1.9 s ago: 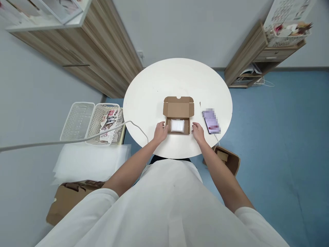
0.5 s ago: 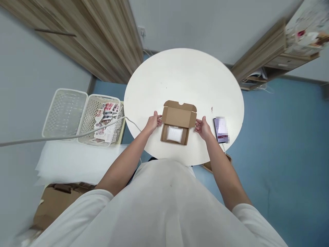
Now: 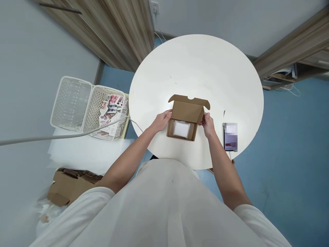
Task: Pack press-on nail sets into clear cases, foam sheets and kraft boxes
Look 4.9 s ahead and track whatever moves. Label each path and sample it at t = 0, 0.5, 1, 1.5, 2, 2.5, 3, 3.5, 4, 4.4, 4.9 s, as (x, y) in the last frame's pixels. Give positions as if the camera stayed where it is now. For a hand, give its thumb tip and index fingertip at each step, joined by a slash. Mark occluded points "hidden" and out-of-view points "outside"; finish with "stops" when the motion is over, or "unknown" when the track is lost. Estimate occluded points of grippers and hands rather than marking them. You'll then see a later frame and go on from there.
kraft cardboard box: (184, 123) (181, 127) stops
left hand: (171, 114)/(174, 111) (163, 124)/(169, 121) (167, 133)/(167, 131) (166, 135)/(163, 126) (166, 147)/(167, 136) (163, 148)/(166, 137) (167, 136)/(168, 128) (165, 137)/(167, 131) (165, 139)/(166, 131) (162, 135)/(164, 132) (163, 141)/(166, 133)
right hand: (208, 113)/(198, 117) (206, 128)/(196, 123) (190, 141)/(190, 135) (188, 143)/(191, 141) (180, 153)/(186, 142) (183, 155)/(187, 144) (192, 143)/(189, 141) (191, 143)/(188, 145) (192, 144)/(189, 145) (192, 147)/(188, 146) (189, 152)/(191, 142)

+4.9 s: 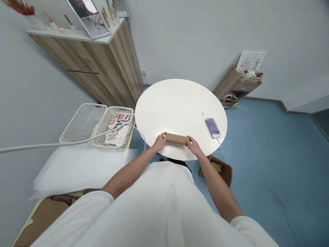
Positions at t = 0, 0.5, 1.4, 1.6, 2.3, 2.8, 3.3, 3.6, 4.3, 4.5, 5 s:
kraft cardboard box: (176, 139) (180, 142) (176, 149) (181, 151) (216, 175) (218, 169) stops
left hand: (166, 136)/(167, 133) (169, 147)/(170, 139) (173, 145)/(171, 136) (185, 148)/(182, 138) (242, 180)/(240, 164) (234, 176)/(232, 169) (216, 157)/(212, 152) (182, 153)/(179, 147) (123, 165)/(121, 160) (116, 157)/(115, 152) (117, 136)/(114, 132)
right hand: (188, 140)/(187, 136) (187, 151)/(188, 143) (188, 147)/(191, 141) (201, 152)/(204, 145) (252, 189)/(262, 190) (249, 191)/(253, 188) (227, 162)/(224, 156) (198, 152)/(195, 149) (137, 147)/(138, 145) (131, 138)/(131, 137) (120, 126)/(118, 123)

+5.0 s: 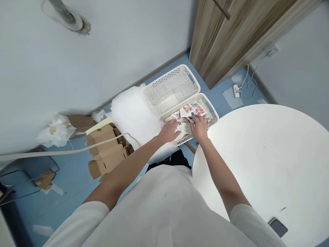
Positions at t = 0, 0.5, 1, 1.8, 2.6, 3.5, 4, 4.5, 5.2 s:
card of reddish press-on nails: hidden hidden (182, 120) (173, 138) (199, 178) (205, 158) (208, 155) (210, 157) (214, 163)
left hand: (181, 132)/(182, 123) (182, 124)/(185, 114) (182, 124)/(183, 116) (171, 144)/(171, 130) (195, 177)/(199, 167) (198, 158)/(205, 150) (201, 156)/(207, 149) (205, 154)/(210, 148) (203, 162)/(208, 157)
right hand: (191, 122)/(191, 116) (186, 122)/(184, 116) (186, 122)/(184, 116) (176, 144)/(176, 138) (196, 185)/(200, 178) (202, 163)/(207, 156) (208, 162)/(212, 155) (198, 166)/(204, 160) (208, 169)/(218, 165)

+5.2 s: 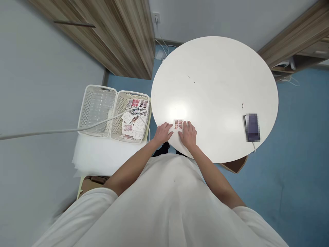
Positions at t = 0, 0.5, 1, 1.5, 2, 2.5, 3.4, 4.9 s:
card of reddish press-on nails: (178, 125) (179, 125) (180, 125) (177, 124) (166, 117) (164, 114) stops
left hand: (172, 132)/(173, 125) (170, 129)/(177, 121) (170, 135)/(175, 132) (172, 136)/(174, 129) (164, 129)/(163, 121) (163, 128)/(161, 118) (159, 142)/(154, 133) (110, 116)/(107, 109)
right hand: (180, 132)/(184, 123) (175, 140)/(178, 131) (179, 136)/(182, 128) (177, 137)/(178, 130) (167, 129)/(168, 122) (165, 129)/(167, 120) (168, 144)/(165, 134) (112, 112)/(112, 107)

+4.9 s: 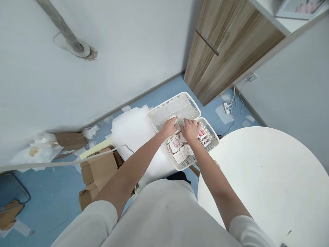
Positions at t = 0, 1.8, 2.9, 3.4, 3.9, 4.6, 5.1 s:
clear plastic hinged case: (180, 121) (189, 167) outside outside outside outside outside
right hand: (182, 125)/(183, 120) (193, 176)/(194, 162) outside outside outside outside outside

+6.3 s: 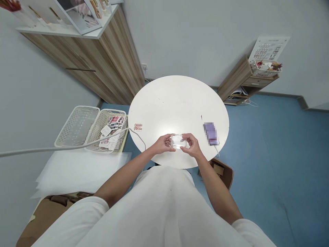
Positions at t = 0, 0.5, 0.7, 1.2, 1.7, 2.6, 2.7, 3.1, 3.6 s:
clear plastic hinged case: (178, 141) (178, 142) (178, 140) (176, 140) (176, 142) (178, 135) stops
left hand: (176, 151)/(176, 136) (172, 150)/(172, 144) (172, 151)/(171, 147) (170, 151)/(170, 147) (170, 151)/(171, 146) (171, 147)/(172, 141) (171, 147)/(171, 141) (172, 147)/(171, 141) (149, 138)/(148, 133)
right hand: (180, 148)/(183, 139) (186, 137)/(182, 137) (186, 133)/(182, 138) (184, 146)/(183, 141) (177, 150)/(180, 146) (180, 145)/(179, 143) (180, 146)/(180, 142) (179, 147)/(181, 141) (160, 138)/(161, 132)

